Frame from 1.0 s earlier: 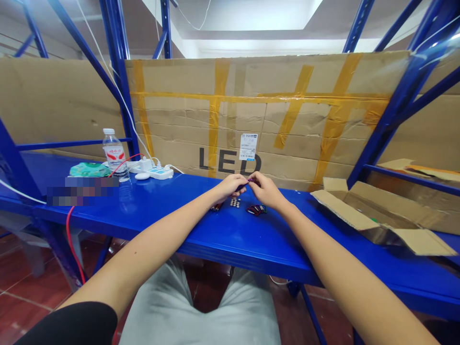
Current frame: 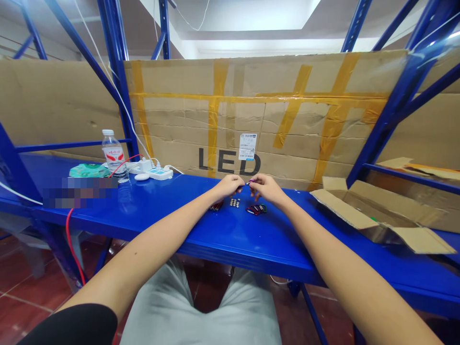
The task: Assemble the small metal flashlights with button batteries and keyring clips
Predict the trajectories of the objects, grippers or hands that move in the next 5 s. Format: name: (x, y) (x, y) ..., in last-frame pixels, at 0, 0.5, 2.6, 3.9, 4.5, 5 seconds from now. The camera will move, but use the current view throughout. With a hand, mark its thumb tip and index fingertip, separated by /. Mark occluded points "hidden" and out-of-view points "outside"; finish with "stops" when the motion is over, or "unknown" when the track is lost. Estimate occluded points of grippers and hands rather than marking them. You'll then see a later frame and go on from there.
small open cardboard box: (374, 212) (374, 212) hidden (244, 175) stops
blue metal flashlight: (252, 183) (247, 183) (230, 180) hidden hidden hidden
left hand: (244, 183)/(244, 187) (248, 181)/(244, 187) (235, 178)/(236, 178) (230, 180)/(231, 180) (225, 179)/(227, 179) (224, 180)/(227, 180)
right hand: (247, 185)/(250, 184) (248, 188)/(241, 178) unknown

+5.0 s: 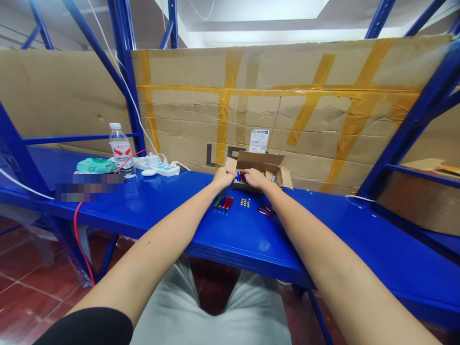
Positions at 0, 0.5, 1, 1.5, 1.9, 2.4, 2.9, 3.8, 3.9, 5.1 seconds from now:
blue metal flashlight: hidden hidden (255, 167) (257, 191) (254, 199) (262, 207) (262, 208) (278, 207) (279, 208) (265, 186)
left hand: (233, 178)/(236, 178) (234, 175)/(236, 175) (235, 174)/(236, 173) (256, 196)/(255, 198) (254, 202)/(251, 201) (248, 218)/(248, 218) (247, 213)/(247, 209) (277, 219)/(267, 216) (270, 208)/(262, 209) (250, 193)/(253, 196)
right hand: (246, 176)/(240, 176) (247, 179)/(243, 180) (259, 169)/(250, 163) (254, 198)/(256, 199) (254, 203)/(258, 204) (266, 219)/(267, 218) (267, 220)/(268, 219) (289, 219)/(287, 218) (287, 222)/(286, 220) (264, 189)/(263, 188)

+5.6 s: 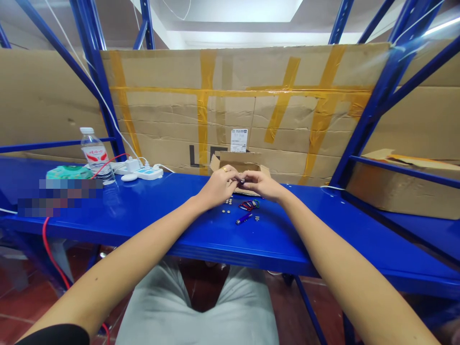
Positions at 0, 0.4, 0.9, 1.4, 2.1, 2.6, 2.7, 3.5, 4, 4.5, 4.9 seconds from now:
blue metal flashlight: (241, 181) (241, 185) (239, 191) (237, 189) (240, 188) (236, 191) (237, 190) (247, 178) (240, 179) stops
silver flashlight end cap: (257, 218) (257, 218) (257, 218) (257, 218) (257, 218) (257, 218) (257, 218) (262, 219) (234, 178) stops
left hand: (236, 180)/(241, 182) (222, 210)/(226, 210) (226, 202)/(226, 205) (235, 190)/(242, 186) (228, 211)/(230, 214) (232, 192)/(239, 189) (231, 190)/(238, 186) (258, 219)/(261, 224) (235, 176)/(235, 179) (235, 179)/(233, 183) (237, 181)/(234, 184)
right hand: (241, 187)/(239, 183) (242, 190)/(239, 188) (239, 197)/(236, 195) (238, 196)/(231, 193) (241, 196)/(237, 193) (236, 198)/(232, 196) (236, 196)/(232, 193) (246, 181)/(241, 178) (239, 181)/(232, 180) (238, 184)/(236, 180) (236, 184)/(236, 186)

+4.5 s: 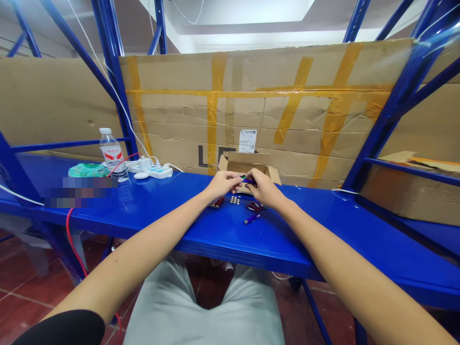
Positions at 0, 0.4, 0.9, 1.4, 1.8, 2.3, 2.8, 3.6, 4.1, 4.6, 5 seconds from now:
left hand: (244, 179)/(242, 183) (247, 181)/(243, 184) (245, 179)/(242, 182) (247, 180)/(242, 184) (246, 183)/(243, 184) (245, 182)/(243, 185) (246, 181)/(243, 184) (244, 182)/(243, 185) (245, 184)/(244, 187) (246, 187)/(251, 188) (246, 185)/(249, 187)
right hand: (247, 184)/(245, 181) (246, 184)/(245, 186) (246, 181)/(243, 179) (250, 183)/(245, 184) (248, 183)/(244, 187) (247, 184)/(247, 186) (248, 183)/(246, 184) (246, 184)/(243, 185) (245, 186)/(247, 187) (246, 189)/(253, 192) (245, 185)/(250, 191)

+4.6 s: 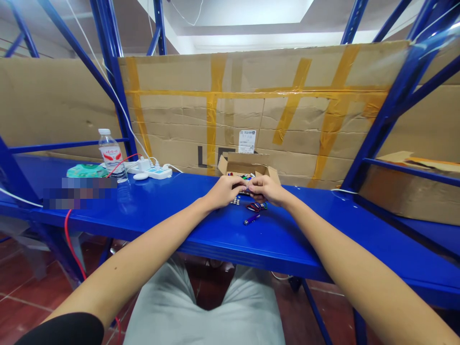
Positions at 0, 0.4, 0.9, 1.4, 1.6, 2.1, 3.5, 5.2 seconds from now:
blue metal flashlight: (248, 189) (247, 187) (246, 183) (241, 181) (239, 180) (233, 177) (236, 179) (243, 178)
left hand: (246, 188)/(251, 188) (245, 185)/(249, 187) (249, 195)/(253, 178) (250, 194)/(244, 174) (249, 192)/(241, 173) (240, 182)/(237, 170) (238, 183)/(238, 172) (242, 176)/(237, 179)
right hand: (245, 189)/(252, 192) (245, 185)/(250, 191) (243, 179)/(245, 184) (269, 186)/(271, 190) (270, 196)/(273, 195) (269, 201)/(269, 195) (274, 203)/(274, 198) unknown

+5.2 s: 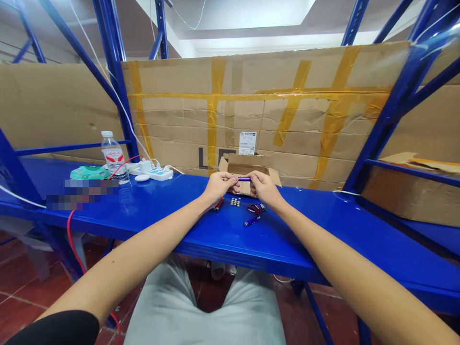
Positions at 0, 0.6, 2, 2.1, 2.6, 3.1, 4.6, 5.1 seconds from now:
blue metal flashlight: (244, 179) (240, 179) (243, 180) (243, 180) (242, 180) (234, 174) (232, 191) (235, 192)
left hand: (242, 178)/(237, 181) (237, 178)/(235, 181) (246, 177)/(240, 180) (244, 177)/(240, 179) (247, 194)/(245, 173) (242, 183)/(234, 167) (241, 184)/(244, 184) (246, 186)/(244, 191)

